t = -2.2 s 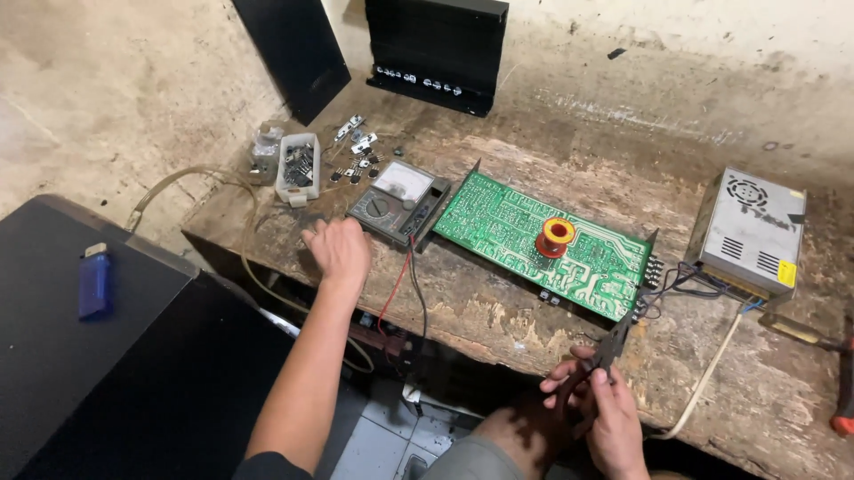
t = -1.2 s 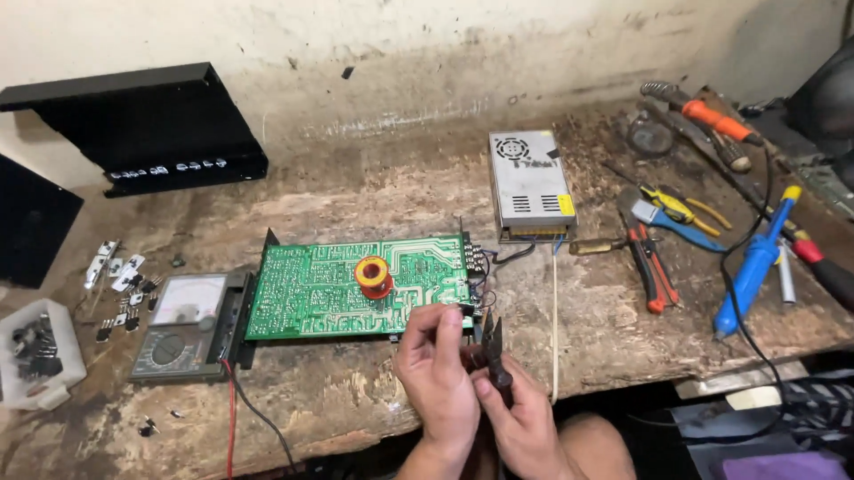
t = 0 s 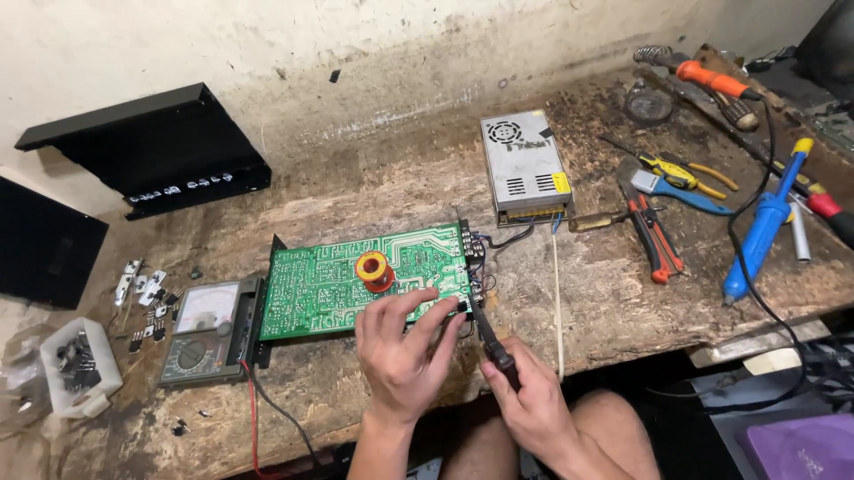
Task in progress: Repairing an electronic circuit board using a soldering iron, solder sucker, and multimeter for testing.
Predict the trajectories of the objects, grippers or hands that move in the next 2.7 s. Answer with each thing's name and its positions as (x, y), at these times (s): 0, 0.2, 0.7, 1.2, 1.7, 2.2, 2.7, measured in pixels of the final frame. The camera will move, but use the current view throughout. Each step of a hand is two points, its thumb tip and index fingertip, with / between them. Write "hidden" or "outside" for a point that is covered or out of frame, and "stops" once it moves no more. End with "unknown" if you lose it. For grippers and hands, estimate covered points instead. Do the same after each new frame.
dark-handled long-nose pliers: (495, 351) (492, 354) (487, 353) (485, 359) (481, 360) stops
small black transistor: (462, 307) (458, 309) (451, 314) (445, 320) (435, 326) (439, 323) (430, 331)
left hand: (461, 312)/(450, 295) (457, 314)/(445, 302) (452, 318)/(439, 310) (447, 323)/(434, 318) (438, 331)/(424, 325) stops
right hand: (487, 365)/(490, 364) (482, 370)/(479, 363) (480, 371)/(480, 361) (478, 378)/(479, 368) (475, 382)/(472, 364) (476, 377)/(478, 374) (474, 382)/(480, 371)

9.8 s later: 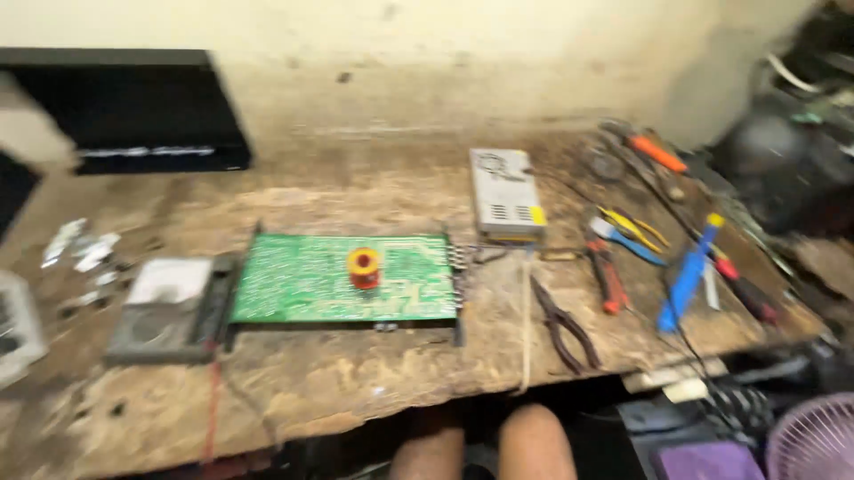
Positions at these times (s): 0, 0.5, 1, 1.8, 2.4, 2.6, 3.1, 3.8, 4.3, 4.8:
red multimeter probe with lead: hidden hidden hidden outside outside outside outside (379, 325) stops
black multimeter probe with lead: hidden hidden hidden outside outside (515, 399) (497, 348) (443, 332) stops

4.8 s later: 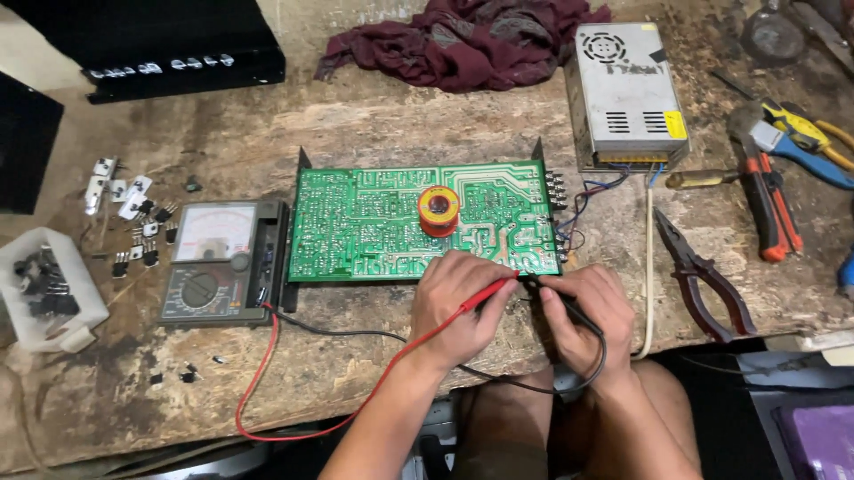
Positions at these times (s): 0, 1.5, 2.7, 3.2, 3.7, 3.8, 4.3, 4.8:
red multimeter probe with lead: (484, 295) (483, 296) (484, 302) (489, 298) (488, 303) (450, 315) (172, 263) (189, 259)
black multimeter probe with lead: (566, 303) (565, 312) (584, 292) (589, 291) (591, 294) (590, 289) (582, 282) (582, 284)
left hand: (513, 282)/(513, 277) (514, 288)/(513, 282) (512, 294)/(508, 291) (514, 293)/(509, 291) (513, 297)/(508, 292) (475, 304)/(475, 295) (198, 291)/(177, 283) (173, 311)/(176, 297)
right hand: (543, 288)/(540, 281) (543, 295)/(539, 288) (551, 267)/(567, 295) (564, 260)/(573, 282) (563, 262)/(573, 285) (564, 260)/(571, 279) (558, 260)/(571, 285) (557, 259)/(568, 283)

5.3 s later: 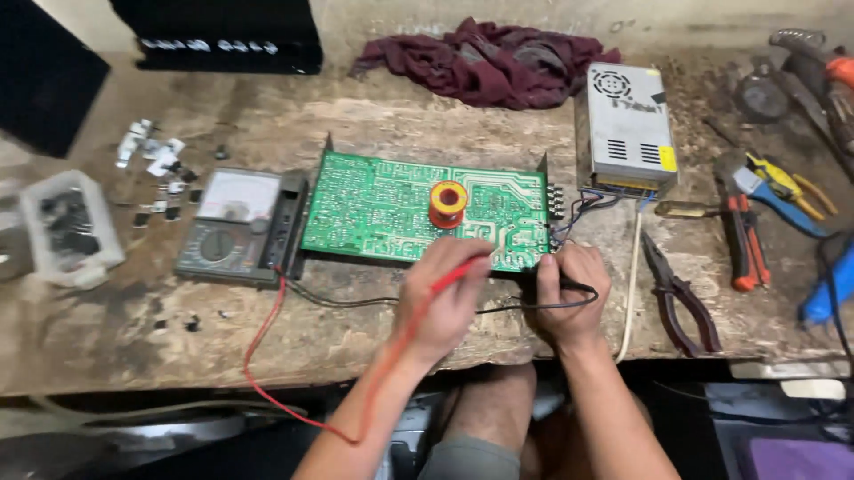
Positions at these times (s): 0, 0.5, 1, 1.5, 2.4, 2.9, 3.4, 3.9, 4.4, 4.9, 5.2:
red multimeter probe with lead: (456, 273) (482, 275) (486, 281) (486, 281) (480, 279) (488, 279) (490, 283) (492, 284) stops
left hand: (485, 259)/(490, 247) (501, 270)/(505, 263) (505, 272)/(507, 271) (504, 276)/(499, 276) (504, 275)/(506, 271) (512, 273)/(516, 267) (515, 276)/(518, 272) (515, 276)/(518, 271) (513, 279)/(515, 275) (516, 288)/(511, 283) (516, 286)/(510, 284)
right hand: (549, 253)/(549, 278) (549, 253)/(545, 275) (552, 257)/(557, 277) (552, 260)/(558, 281) (549, 258)/(557, 280) (554, 253)/(542, 269) (543, 252)/(534, 269) (542, 251)/(533, 269) (545, 255)/(535, 270) stops

